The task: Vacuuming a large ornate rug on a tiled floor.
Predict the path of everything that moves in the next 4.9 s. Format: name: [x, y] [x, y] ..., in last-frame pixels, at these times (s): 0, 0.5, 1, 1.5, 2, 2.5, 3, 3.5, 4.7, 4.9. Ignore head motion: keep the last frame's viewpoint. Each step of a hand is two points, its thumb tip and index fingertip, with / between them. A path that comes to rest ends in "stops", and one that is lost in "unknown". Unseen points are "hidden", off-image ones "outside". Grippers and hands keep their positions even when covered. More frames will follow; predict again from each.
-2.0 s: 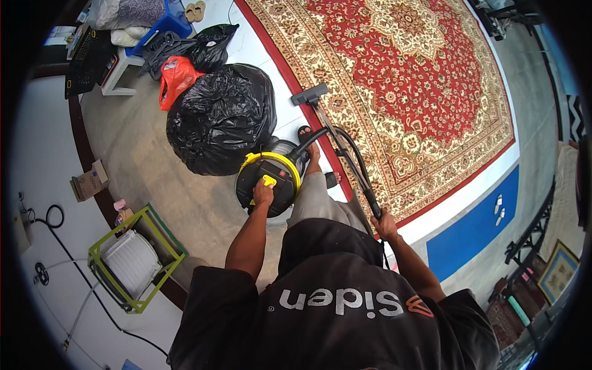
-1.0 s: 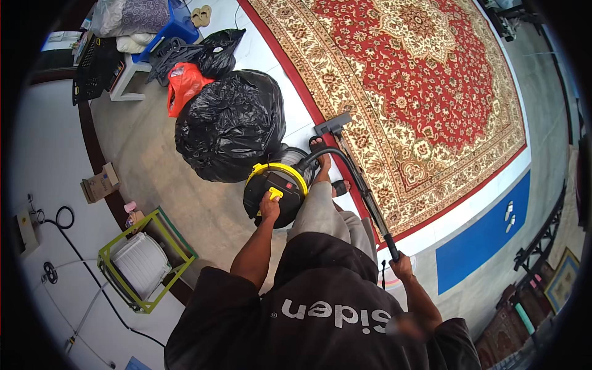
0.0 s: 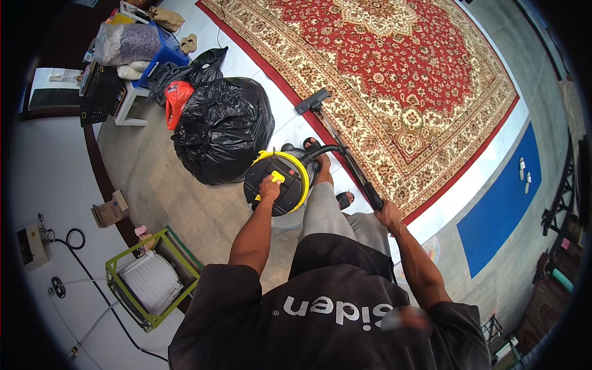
vacuum wand with floor nozzle: [344, 151] [367, 178] [313, 95] [364, 169] [314, 107] [348, 150] [374, 204] [373, 201] [363, 185] [355, 175]
left hand: [280, 180]/[272, 175] [281, 189]/[274, 185] [285, 191]/[279, 187] [286, 192]/[280, 188] [284, 196]/[278, 193] [282, 191]/[275, 186] [280, 189]/[273, 183] [266, 193]/[263, 183] [263, 186]/[258, 178] [264, 185]/[259, 178]
right hand: [378, 211]/[382, 206] [408, 249]/[411, 245] [348, 139]/[354, 142] [406, 238]/[409, 234] [356, 162]/[359, 160] [393, 210]/[398, 211] [400, 272]/[404, 272] [399, 276]/[402, 273] [394, 256]/[396, 251] [385, 244]/[386, 240]

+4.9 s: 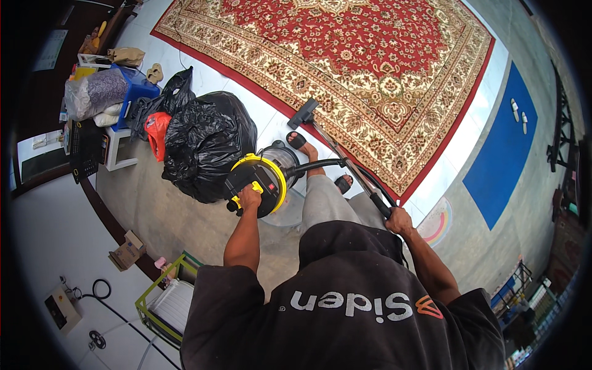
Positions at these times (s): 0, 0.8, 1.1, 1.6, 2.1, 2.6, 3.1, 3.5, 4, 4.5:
vacuum wand with floor nozzle: [343, 159] [353, 167] [321, 135] [347, 159] [365, 194] [366, 191] [370, 204] [388, 214] [401, 199] [348, 125]
right hand: [390, 220]/[390, 216] [399, 232]/[400, 226] [367, 195]/[369, 192] [389, 224]/[390, 219] [391, 269]/[393, 265] [399, 272]/[403, 268] [410, 269]/[412, 264] [427, 282]/[429, 275] [418, 283]/[422, 279] [368, 197]/[372, 195]

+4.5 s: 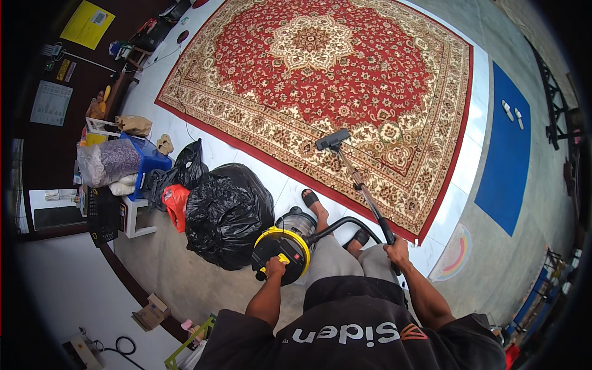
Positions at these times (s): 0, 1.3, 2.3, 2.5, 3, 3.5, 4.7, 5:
black and yellow vacuum canister: [285, 248] [269, 237] [272, 232] stops
vacuum wand with floor nozzle: [359, 182] [305, 113] [278, 53] [282, 73] [283, 78] [271, 116] [257, 93] [290, 125]
left hand: [286, 262]/[279, 258] [280, 260]/[275, 261] [284, 261]/[280, 265] [286, 259]/[282, 264] [291, 257]/[287, 262] stops
right hand: [387, 246]/[390, 243] [333, 162]/[339, 167] [285, 66]/[292, 65] [296, 101]/[303, 106] [303, 113]/[307, 115] [294, 165]/[300, 164] [283, 120]/[290, 121] [328, 174]/[336, 173]

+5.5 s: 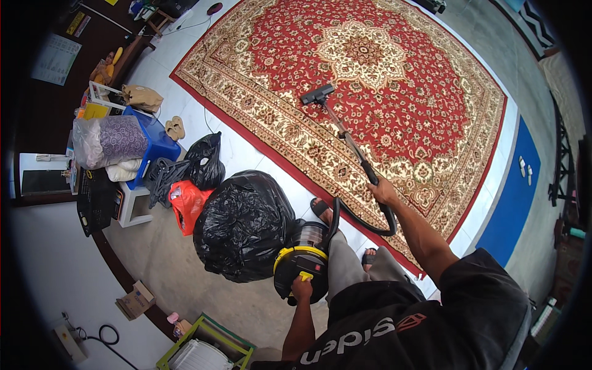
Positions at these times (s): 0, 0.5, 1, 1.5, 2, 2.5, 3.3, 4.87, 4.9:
vacuum wand with floor nozzle: [346, 135] [356, 130] [349, 137] [349, 144] [345, 135] [346, 137] [360, 138] [355, 150] [355, 158]
left hand: [309, 278]/[303, 277] [307, 279]/[300, 279] [362, 190]/[348, 176] [346, 199]/[343, 203] [332, 197]/[328, 202] [334, 194]/[326, 196] [349, 193]/[342, 199] [352, 218]/[346, 219] [352, 233]/[346, 233]
right hand: [368, 184]/[375, 185] [366, 179]/[371, 184] [350, 168]/[349, 172] [446, 320]/[444, 321] [408, 349]/[406, 348] [422, 332]/[419, 333] [393, 306]/[388, 310] [389, 319]/[386, 319] [390, 319]/[387, 319]

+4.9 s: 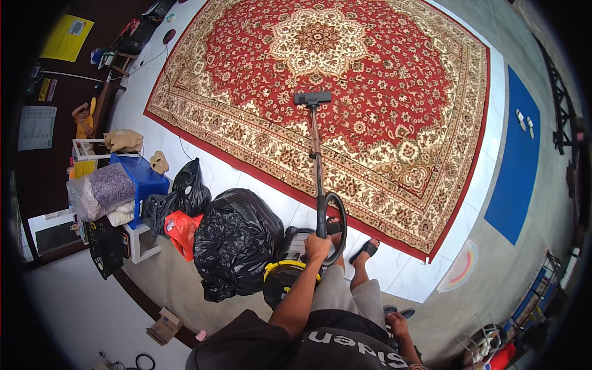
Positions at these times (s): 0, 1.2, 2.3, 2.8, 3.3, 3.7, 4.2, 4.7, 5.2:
vacuum wand with floor nozzle: [316, 155] [334, 159] [302, 111] [338, 158] [312, 104] [320, 95] [351, 179] [339, 123] [361, 167]
left hand: [328, 234]/[323, 235] [354, 191]/[336, 177] [315, 131]/[299, 120] [330, 204]/[319, 200] [297, 273]/[280, 265] [309, 281]/[289, 259] [307, 289]/[287, 268] [302, 284]/[284, 262] [297, 282]/[278, 260]
right hand: [389, 314]/[387, 313] [355, 246]/[361, 241] [320, 179]/[328, 178] [355, 244]/[367, 240] [339, 161]/[343, 164] [348, 153]/[352, 154] [382, 264]/[385, 262] [366, 180]/[370, 185] [375, 240]/[380, 241]

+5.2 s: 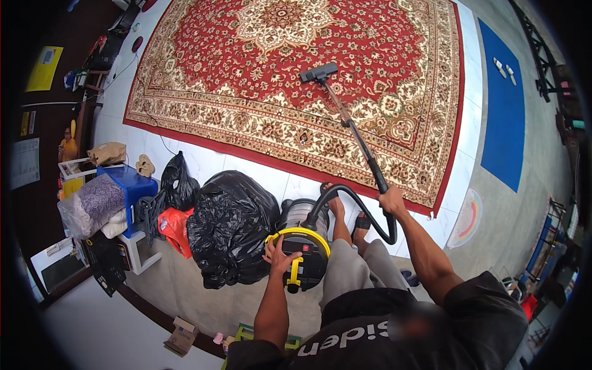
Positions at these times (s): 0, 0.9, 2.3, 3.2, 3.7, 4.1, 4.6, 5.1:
black and yellow vacuum canister: [302, 245] [307, 235] [302, 237] [310, 240] [314, 248] [317, 248] [313, 248] [313, 254]
vacuum wand with floor nozzle: [350, 123] [354, 80] [378, 132] [384, 129] [390, 210] [380, 125] [390, 221] [357, 132]
right hand: [378, 196]/[383, 197] [374, 138]/[375, 145] [397, 214]/[400, 217] [399, 206]/[401, 209] [403, 291]/[407, 293] [397, 195]/[399, 200] [413, 303]/[416, 302] [385, 205]/[387, 208]

